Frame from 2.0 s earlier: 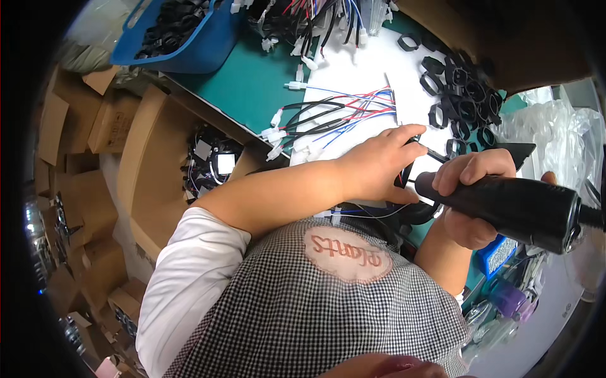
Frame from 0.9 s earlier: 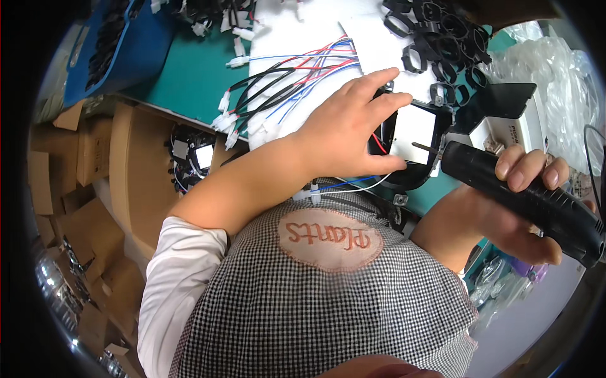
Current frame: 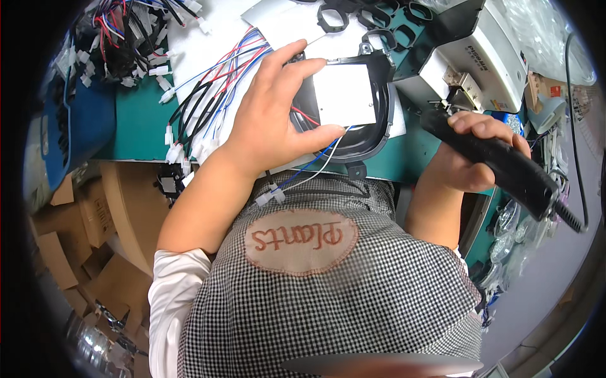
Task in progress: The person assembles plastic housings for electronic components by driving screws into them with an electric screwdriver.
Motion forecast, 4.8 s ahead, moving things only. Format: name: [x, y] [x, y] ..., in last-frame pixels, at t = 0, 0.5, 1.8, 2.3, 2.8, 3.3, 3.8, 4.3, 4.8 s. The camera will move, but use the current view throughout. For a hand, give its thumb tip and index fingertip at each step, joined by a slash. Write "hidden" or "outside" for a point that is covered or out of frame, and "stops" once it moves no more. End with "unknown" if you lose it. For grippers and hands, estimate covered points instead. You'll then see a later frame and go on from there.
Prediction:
black electric screwdriver: [492, 161] [525, 180] [515, 175] [523, 181] [507, 154] [464, 127] [407, 136] [409, 128] [457, 115]
black housing with wired plate: [343, 106] [341, 110] [330, 93] [330, 93] [341, 109] [351, 101] stops
left hand: [330, 128]/[322, 63] [360, 169]/[348, 69] [366, 125]/[363, 144] [371, 148]/[363, 141] [333, 129]/[322, 61] [344, 130]/[330, 70] [344, 131]/[329, 71] [347, 131]/[328, 72] [348, 130]/[326, 66]
right hand: [483, 188]/[527, 141] [560, 255]/[582, 189] [564, 276]/[592, 179] unknown

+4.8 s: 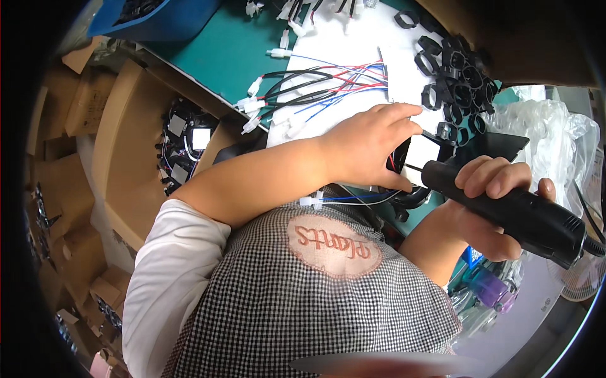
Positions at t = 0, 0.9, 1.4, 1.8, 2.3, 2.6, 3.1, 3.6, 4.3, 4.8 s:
black electric screwdriver: [505, 208] [510, 194] [503, 197] [489, 210] [490, 220] [499, 209] [497, 210] [494, 210] [506, 205] [506, 198]
right hand: [508, 279]/[560, 178] [523, 269]/[562, 158] [507, 279]/[558, 159] [480, 286]/[533, 172] [469, 279]/[525, 187] [490, 284]/[560, 174] [478, 277]/[546, 164] [471, 263]/[517, 164] [506, 249]/[534, 167] [504, 233]/[526, 152]

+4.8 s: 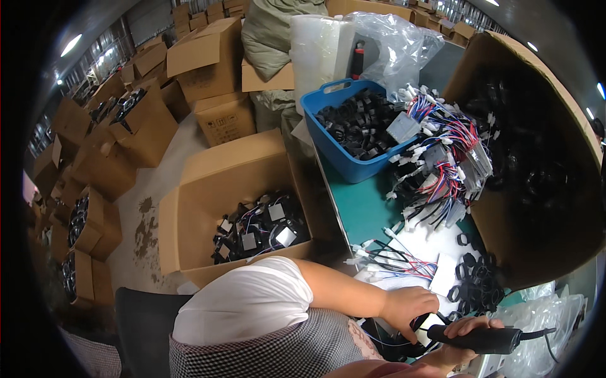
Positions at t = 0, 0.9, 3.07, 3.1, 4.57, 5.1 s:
black electric screwdriver: [475, 338] [467, 332] [478, 327] [479, 330] [464, 325] [454, 336]
right hand: [469, 354]/[496, 317] [460, 370]/[494, 307] [459, 355]/[485, 309] [468, 356]/[494, 309] [453, 365]/[477, 305] [433, 369]/[498, 324]

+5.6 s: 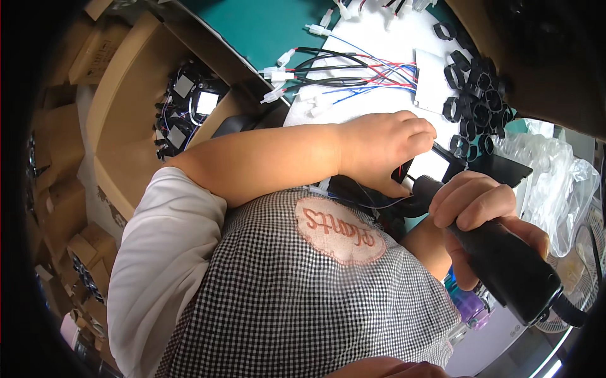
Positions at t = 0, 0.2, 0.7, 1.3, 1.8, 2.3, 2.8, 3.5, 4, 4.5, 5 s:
black electric screwdriver: [492, 248] [494, 247] [492, 249] [515, 266] [516, 261] [515, 237] [507, 208] [491, 186] [478, 179] [466, 172] [455, 166]
black housing with wired plate: [426, 172] [427, 171] [427, 170] [437, 171] [150, 34] [173, 115] [157, 95] hidden hidden hidden hidden
left hand: [403, 187]/[427, 145] [404, 183]/[420, 147] [401, 183]/[421, 147] [413, 181]/[437, 136] [123, 49]/[161, 8] [160, 125]/[174, 119] [161, 79]/[162, 83] unknown
right hand: [454, 299]/[551, 254] [454, 299]/[554, 254] [451, 296]/[550, 250] [515, 329]/[571, 275] [526, 307]/[554, 266] [533, 278]/[551, 236] [522, 243]/[544, 187] [514, 214]/[525, 163] [504, 159]/[500, 113] [498, 162]/[500, 119] [502, 183]/[507, 143]

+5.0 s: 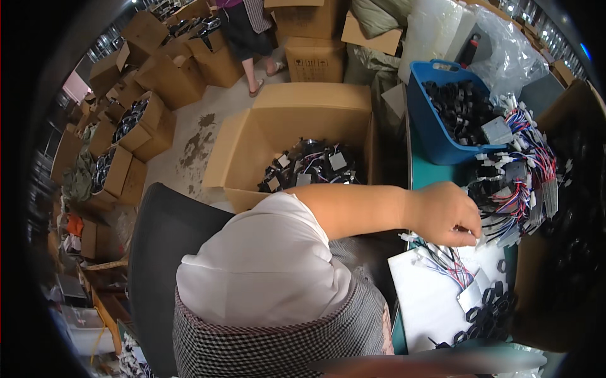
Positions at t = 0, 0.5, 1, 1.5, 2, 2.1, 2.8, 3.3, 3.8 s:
black electric screwdriver: [450, 348] [449, 347] [460, 377] outside outside outside outside outside outside
black plastic housing: hidden hidden hidden hidden hidden hidden [513, 305] [436, 320] [449, 334]
left hand: [468, 244]/[471, 239] [463, 238]/[465, 233] [456, 245]/[463, 239] [492, 292]/[502, 289] [532, 294]/[543, 280] [533, 293]/[545, 279] [513, 299]/[522, 300] [403, 320]/[414, 326] [500, 368]/[505, 373]
right hand: [474, 367]/[492, 348] [474, 368]/[495, 351] outside/[487, 373] outside [454, 354]/[487, 369] [453, 357]/[485, 371] outside outside outside

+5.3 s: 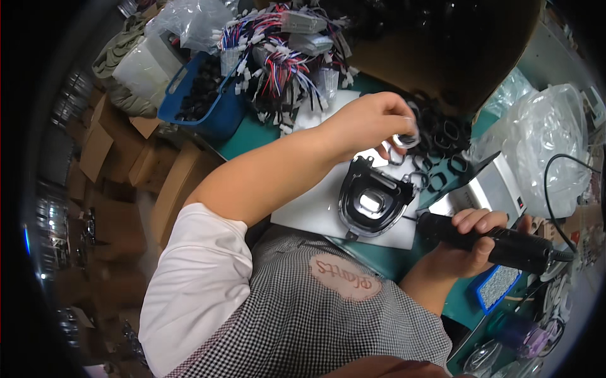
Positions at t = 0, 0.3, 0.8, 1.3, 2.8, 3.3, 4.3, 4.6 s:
black electric screwdriver: [488, 242] [485, 241] [480, 237] [476, 234] [482, 238] [473, 232] [478, 229] [484, 231]
clear plastic lens: [405, 138] [377, 171] [374, 199] [375, 207] stops
black plastic ring: hidden hidden hidden hidden [396, 131] [377, 205] stops
silver plate with wires: [372, 146] [372, 146] [372, 146] [372, 146] [372, 146] [372, 146] [365, 146] [373, 159]
left hand: [412, 128]/[411, 126] [383, 163]/[383, 157] [376, 197]/[370, 184] [375, 204]/[374, 195] [400, 144]/[398, 121] [359, 212]/[362, 208] [352, 147]/[377, 137] [360, 166]/[382, 154]
right hand: [489, 244]/[528, 213] [492, 241]/[532, 209] [493, 236]/[530, 205] [494, 242]/[530, 208] [491, 238]/[533, 208] [495, 239]/[528, 205] [490, 235]/[528, 201] [490, 230]/[487, 219]

